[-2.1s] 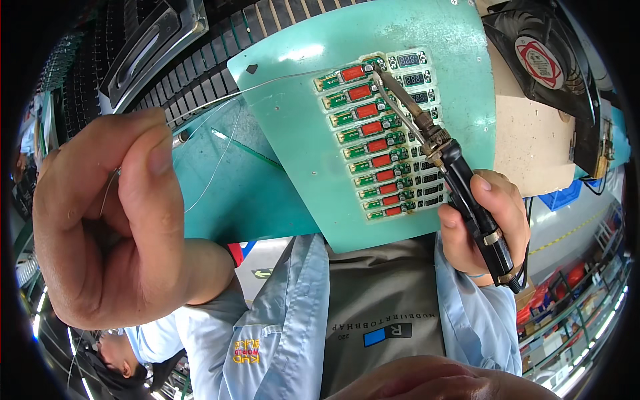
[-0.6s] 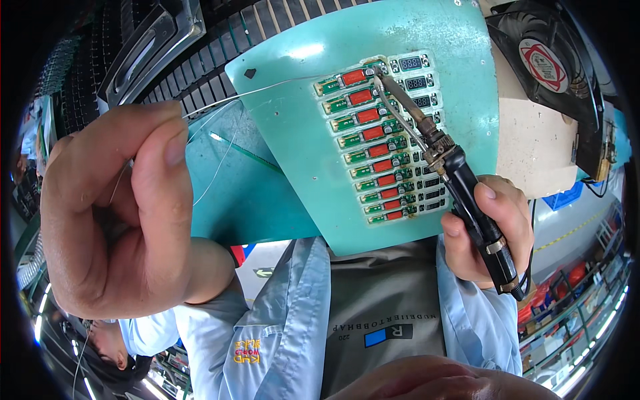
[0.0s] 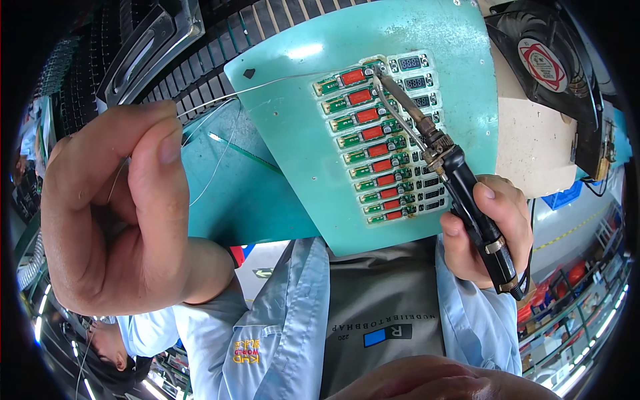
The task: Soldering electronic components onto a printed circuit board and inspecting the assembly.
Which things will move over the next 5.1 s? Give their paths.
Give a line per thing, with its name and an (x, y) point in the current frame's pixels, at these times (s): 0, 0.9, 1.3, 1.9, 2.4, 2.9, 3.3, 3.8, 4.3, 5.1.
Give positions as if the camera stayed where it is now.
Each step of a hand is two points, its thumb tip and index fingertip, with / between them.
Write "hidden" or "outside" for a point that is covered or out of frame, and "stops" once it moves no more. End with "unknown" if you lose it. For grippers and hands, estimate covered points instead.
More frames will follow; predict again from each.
black-handled soldering iron: (452, 166) (458, 184) (454, 181) (456, 180) (456, 181) (456, 182) (468, 192) (456, 192) stops
thin silver solder wire: (212, 102) (219, 122) (227, 127) (233, 124) (238, 119) (232, 127) (227, 133) (253, 142) (253, 140) (266, 133)
left hand: (140, 121)/(136, 100) (154, 140)/(146, 122) (173, 150)/(160, 133) (180, 145)/(167, 128) (185, 138)/(173, 118) unknown
right hand: (435, 212)/(481, 183) (443, 226)/(484, 210) (440, 224)/(478, 204) (433, 230)/(479, 201) (434, 232)/(481, 202) (435, 233)/(483, 203) (443, 246)/(494, 219) (440, 233)/(480, 217) (439, 230)/(478, 214) (437, 236)/(476, 218)

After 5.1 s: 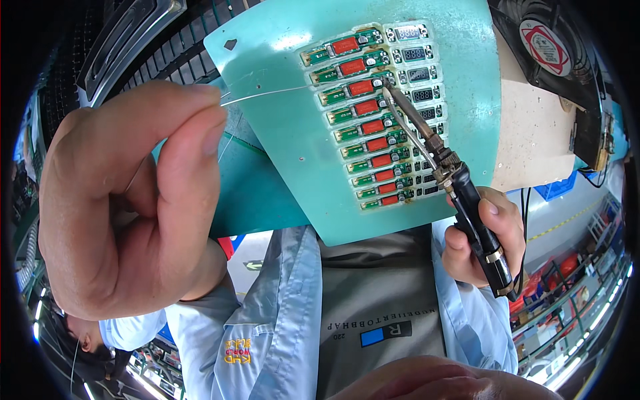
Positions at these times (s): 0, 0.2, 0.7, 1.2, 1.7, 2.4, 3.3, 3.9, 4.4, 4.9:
black-handled soldering iron: (456, 177) (456, 177) (469, 188) (456, 186) (454, 188) (455, 189) (458, 200) (457, 198) (456, 198) (472, 209)
thin silver solder wire: (245, 98) (237, 98) (233, 117) (266, 126) (270, 124) (266, 117) (295, 141) (318, 138) (303, 137) (299, 153)
left hand: (185, 113)/(179, 92) (177, 112)/(166, 90) (173, 133)/(160, 113) (207, 136)/(202, 117) (208, 130)/(207, 110) (209, 129)/(200, 111) (226, 147)/(227, 132) (256, 135)/(260, 121) (242, 138)/(241, 127) (234, 156)/(232, 146)
right hand: (437, 222)/(481, 202) (438, 223)/(483, 202) (446, 239)/(498, 219) (439, 231)/(482, 212) (438, 230)/(479, 212) (437, 234)/(480, 213) (438, 245)/(480, 227) (441, 236)/(483, 222) (441, 237)/(481, 222) (448, 257)/(497, 236)

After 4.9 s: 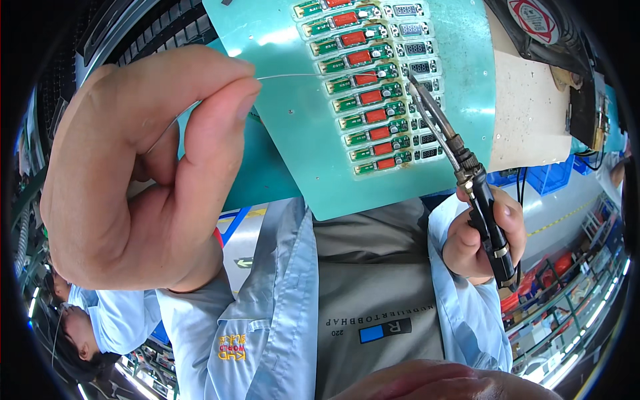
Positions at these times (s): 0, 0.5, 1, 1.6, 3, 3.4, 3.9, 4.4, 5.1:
black-handled soldering iron: (471, 176) (457, 168) (458, 163) (472, 173) (459, 179) (457, 172) (455, 171) (457, 171) (478, 181)
thin silver solder wire: (275, 76) (292, 64) (315, 56) (287, 63) (323, 69) (334, 77) (332, 69) (340, 64) (324, 64)
left hand: (206, 81)/(205, 62) (222, 69)/(227, 52) (244, 53)/(246, 30) (222, 58)/(227, 40) (261, 59)/(273, 42) (275, 64)/(289, 46) (271, 61)/(283, 39) (281, 55)/(296, 32) (262, 52)/(273, 33)
right hand: (448, 231)/(501, 204) (439, 216)/(485, 191) (443, 209)/(485, 186) (448, 228)/(505, 203) (440, 233)/(488, 197) (437, 223)/(483, 189) (435, 223)/(480, 190) (437, 222)/(481, 188) (451, 241)/(505, 202)

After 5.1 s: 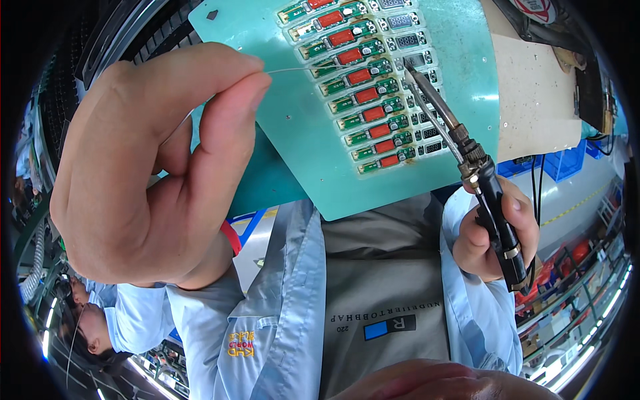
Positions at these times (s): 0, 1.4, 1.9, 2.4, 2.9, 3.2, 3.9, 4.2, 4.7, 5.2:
black-handled soldering iron: (478, 172) (455, 165) (456, 169) (473, 175) (466, 179) (458, 175) (455, 173) (456, 176) (456, 176) (467, 180)
thin silver solder wire: (282, 70) (310, 79) (311, 76) (299, 80) (304, 89) (312, 87) (317, 86) (323, 89) (322, 89) (313, 93)
left hand: (222, 70)/(223, 52) (267, 72)/(269, 55) (271, 70)/(268, 55) (250, 76)/(245, 60) (254, 86)/(253, 68) (264, 80)/(265, 65) (273, 81)/(276, 64) (285, 79)/(285, 64) (283, 83)/(282, 67) (274, 86)/(274, 73)
right hand: (453, 236)/(508, 193) (442, 219)/(482, 182) (442, 226)/(484, 188) (449, 237)/(505, 201) (446, 235)/(498, 198) (441, 232)/(490, 194) (441, 228)/(485, 191) (441, 229)/(484, 190) (439, 233)/(483, 192) (447, 242)/(500, 205)

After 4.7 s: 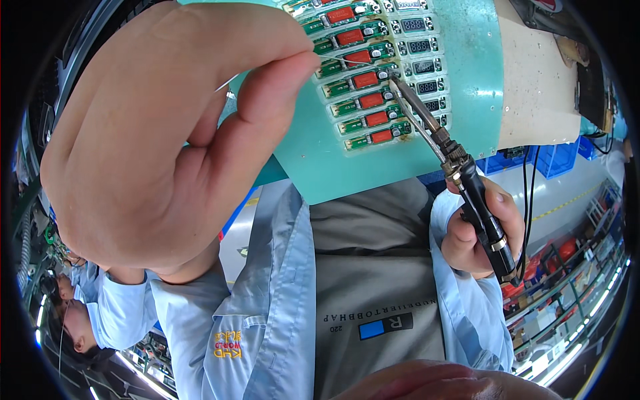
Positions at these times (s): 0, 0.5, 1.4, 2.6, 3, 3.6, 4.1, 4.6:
black-handled soldering iron: (461, 169) (473, 174) (585, 108) (561, 144) hidden hidden hidden hidden
thin silver solder wire: (330, 58) (320, 61) (293, 64) (298, 18) hidden hidden hidden hidden
left hand: (282, 50)/(285, 27) (272, 52)/(274, 32) (248, 66)/(250, 49) (250, 35)/(255, 17) unknown
right hand: (442, 229)/(489, 187) (450, 238)/(508, 202) (591, 148)/(594, 131) (557, 202)/(576, 177) unknown

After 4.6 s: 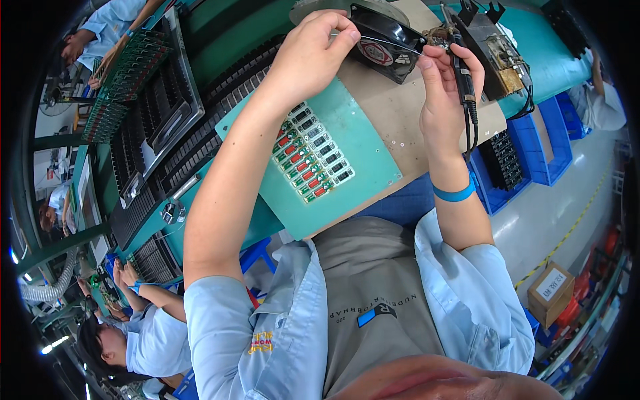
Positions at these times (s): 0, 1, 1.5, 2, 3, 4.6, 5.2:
black-handled soldering iron: (460, 60) (395, 187) (384, 191) (377, 188) (379, 186) (381, 200) (381, 201)
thin silver solder wire: (385, 42) (264, 166) (266, 167) (273, 164) (272, 162) (285, 170) (277, 169)
left hand: (355, 32)/(349, 30) (247, 169)/(245, 167) (251, 169)/(247, 167) (256, 167)/(253, 164) (255, 165)/(252, 161) (275, 172)/(273, 166) (263, 168)/(258, 166)
right hand: (426, 61)/(453, 46) (399, 229)/(411, 188) (387, 232)/(399, 192) (380, 225)/(389, 188) (381, 229)/(394, 184) (380, 239)/(394, 202) (379, 240)/(393, 203)

